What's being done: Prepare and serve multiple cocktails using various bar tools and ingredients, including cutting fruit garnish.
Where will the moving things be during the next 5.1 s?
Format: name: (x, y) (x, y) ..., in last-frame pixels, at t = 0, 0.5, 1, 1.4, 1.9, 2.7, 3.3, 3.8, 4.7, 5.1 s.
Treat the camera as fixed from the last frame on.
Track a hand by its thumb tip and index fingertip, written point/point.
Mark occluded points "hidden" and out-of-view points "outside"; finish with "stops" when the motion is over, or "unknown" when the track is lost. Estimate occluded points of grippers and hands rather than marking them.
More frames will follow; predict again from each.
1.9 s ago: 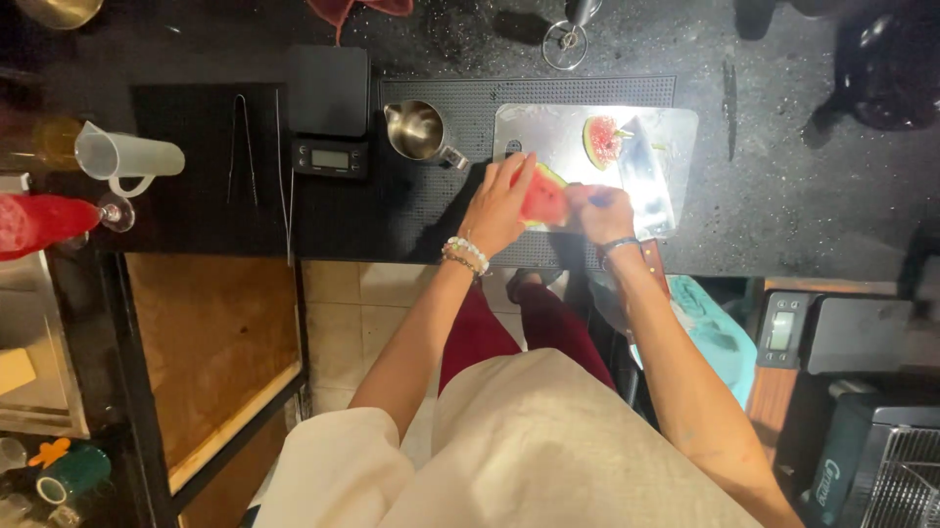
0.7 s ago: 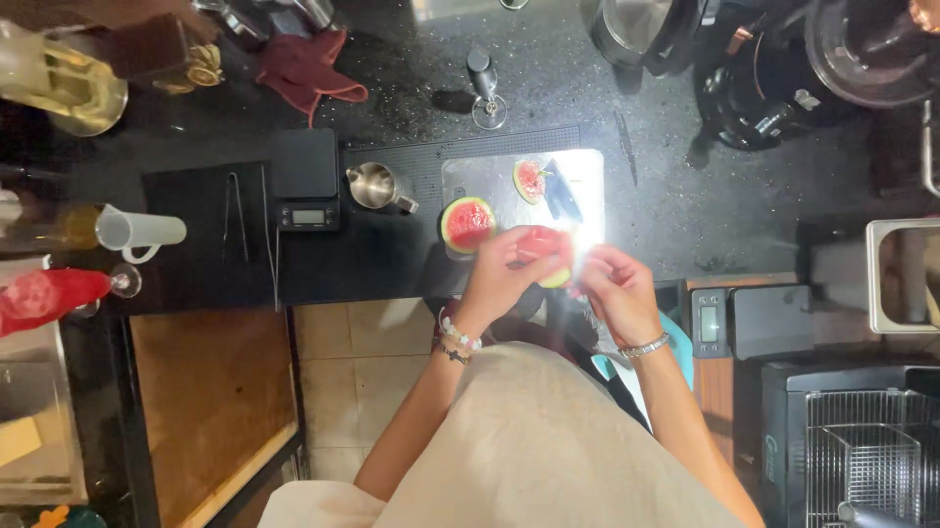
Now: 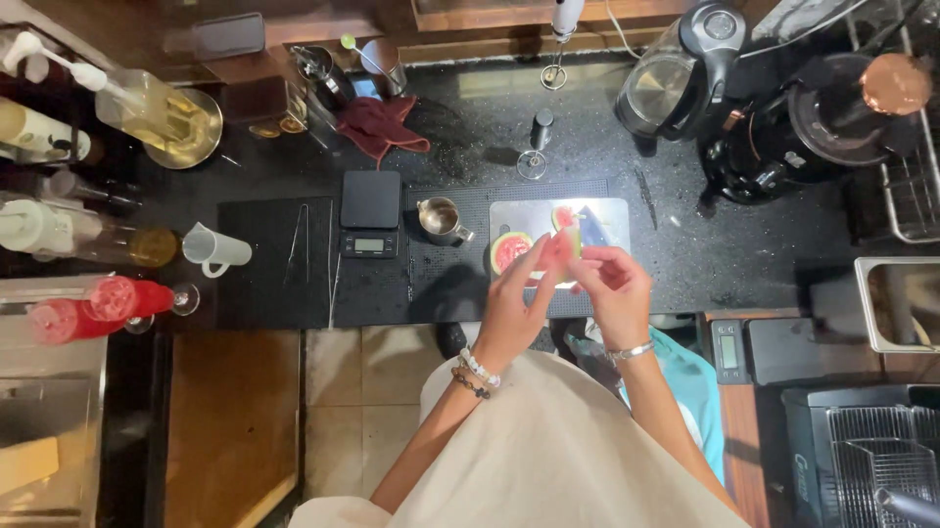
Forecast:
kitchen knife with wooden handle: (593, 230) (593, 230) (593, 230) (593, 230) (593, 230) (593, 230) (593, 230) (593, 230) (600, 247) (564, 260)
round watermelon slice: (558, 254) (523, 279) (515, 286) (497, 288) (499, 299) (559, 254) (521, 258) (500, 280) (555, 236) (553, 237)
small ragged watermelon scrap: (564, 219) (564, 219) (564, 219) (564, 219) (570, 223) (585, 235) (559, 244) (569, 259) hidden hidden
left hand: (554, 274)/(544, 232) (526, 282)/(532, 262) (525, 289)/(529, 272) (509, 290)/(505, 279) (507, 299)/(502, 288) (553, 261)/(553, 240) (530, 282)/(523, 238) (506, 297)/(503, 268) (525, 278)/(499, 230) (518, 266)/(501, 236)
right hand: (577, 265)/(581, 253) (560, 284)/(552, 265) (546, 292)/(545, 272) (559, 258)/(560, 245) (571, 221)/(571, 207) (596, 252)/(597, 234) (569, 263)/(570, 246) (577, 262)/(585, 251) (615, 313)/(629, 299) (575, 329)/(579, 333)

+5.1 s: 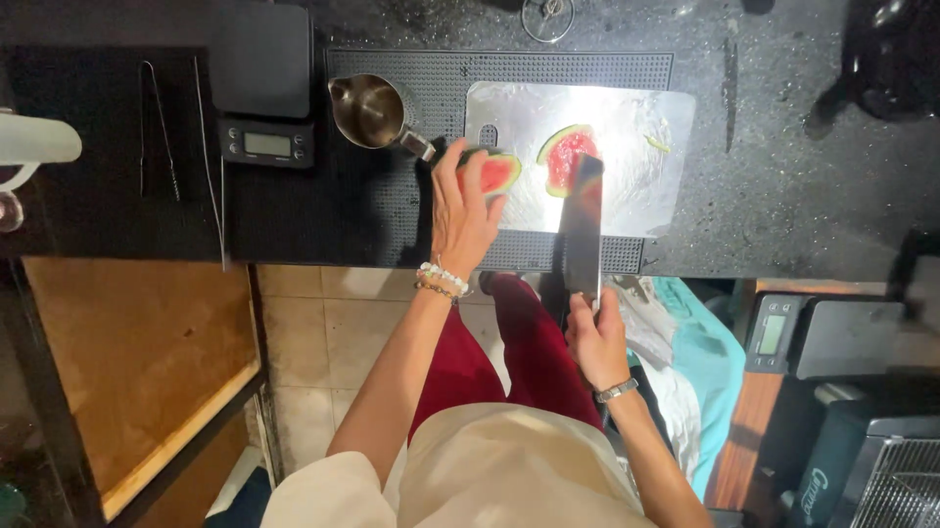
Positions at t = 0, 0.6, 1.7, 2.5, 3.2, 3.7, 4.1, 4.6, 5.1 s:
kitchen knife with wooden handle: (585, 242) (598, 216) (531, 190) (583, 112) (584, 175) (569, 156) (562, 123) (585, 177) (582, 163)
round watermelon slice: (567, 158) (623, 149) stops
watermelon end piece with dark green rind: (492, 173) (514, 188) (504, 184) (508, 179) (529, 180) (527, 175) (527, 173) (522, 175) (521, 165)
left hand: (504, 201)/(480, 153) (502, 216)/(521, 178) (513, 217)/(512, 164) (528, 213)/(512, 165) (533, 219)/(531, 150) (534, 216)/(528, 144) (539, 214)/(521, 145) (527, 211)/(514, 139) (506, 206)/(522, 137)
right hand: (575, 299)/(580, 303) (584, 272)/(596, 272) (544, 292)/(560, 242) (572, 233)/(599, 177) (556, 298)/(584, 250) (556, 285)/(575, 238) (559, 249)/(570, 210) (563, 283)/(580, 253) (555, 281)/(567, 246)

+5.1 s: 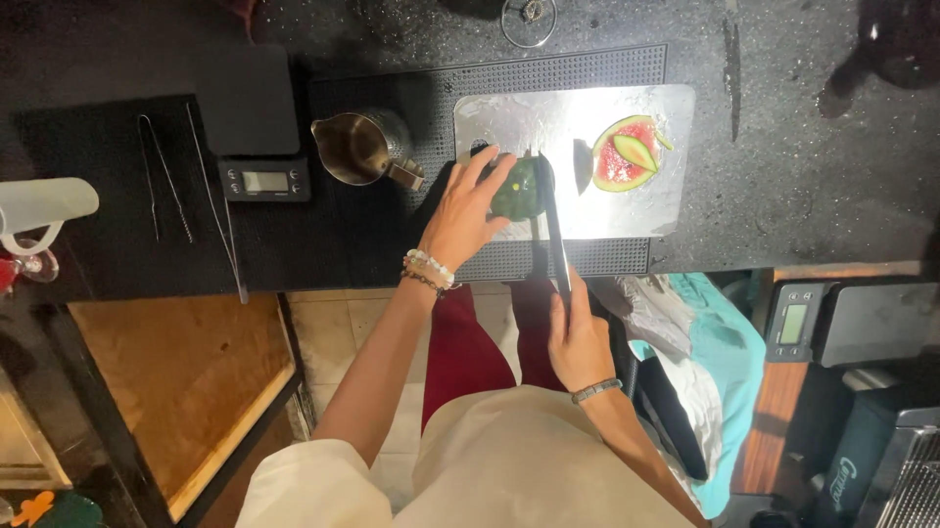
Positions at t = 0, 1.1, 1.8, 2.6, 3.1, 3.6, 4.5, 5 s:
kitchen knife with wooden handle: (554, 232) (545, 182) (549, 230) (542, 217) (544, 196) (531, 215) (524, 204) (531, 190)
watermelon end piece with dark green rind: (514, 188) (516, 187) (512, 190) (505, 178) (514, 188) (503, 188) (502, 173) (505, 167)
left hand: (503, 226)/(513, 158) (503, 219)/(506, 154) (507, 221)/(504, 160) (502, 212)/(496, 149) (510, 225)/(504, 166) (505, 218)/(496, 155) (498, 205)/(490, 139) (504, 208)/(495, 143)
right hand: (558, 301)/(569, 263) (559, 255)/(568, 225) (548, 301)/(558, 275) (538, 279)/(546, 264) (547, 267)/(561, 250) (541, 279)/(548, 271) (529, 260)/(538, 258) (545, 237)/(545, 271)

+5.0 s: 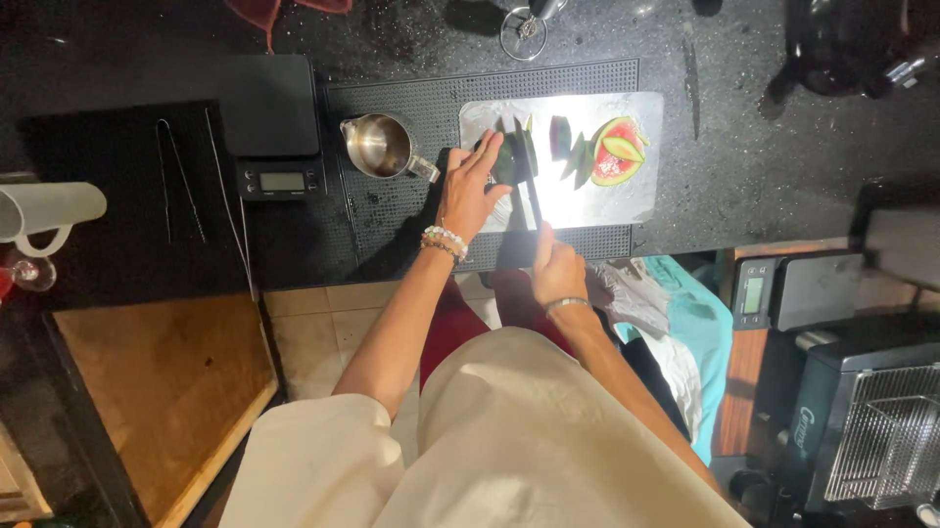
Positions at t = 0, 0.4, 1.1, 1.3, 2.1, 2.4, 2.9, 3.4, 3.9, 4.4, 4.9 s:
kitchen knife with wooden handle: (529, 179) (526, 186) (607, 279) (599, 273) (565, 222) (562, 222) (563, 218) (563, 203) (534, 233) (559, 215) (540, 213)
watermelon end piece with dark green rind: (507, 158) (504, 153) (489, 148) (489, 148) (489, 148) (489, 148) (489, 148) (489, 148) (491, 151) (506, 182) (494, 178)
red watermelon wedge: hidden (536, 180) (536, 180) (527, 183) (544, 186) (545, 185) (549, 183) (537, 177) (561, 177) stops
left hand: (506, 196)/(498, 136) (507, 187)/(492, 130) (556, 171)/(562, 160) (542, 182)/(536, 173) (537, 201)/(535, 176) (536, 201)/(534, 174) (537, 201)/(537, 175) (535, 189)/(529, 173) (499, 175)/(490, 116) (522, 200)/(505, 159) (494, 179)/(476, 166)
right hand: (545, 220)/(542, 254) (545, 231)/(543, 253) (621, 329)/(629, 347) (618, 322)/(617, 340) (589, 272)/(579, 303) (589, 272)/(581, 302) (585, 264)/(578, 287) (595, 248)/(588, 284) (579, 278)/(580, 304) (585, 267)/(575, 302) (572, 264)/(563, 294)

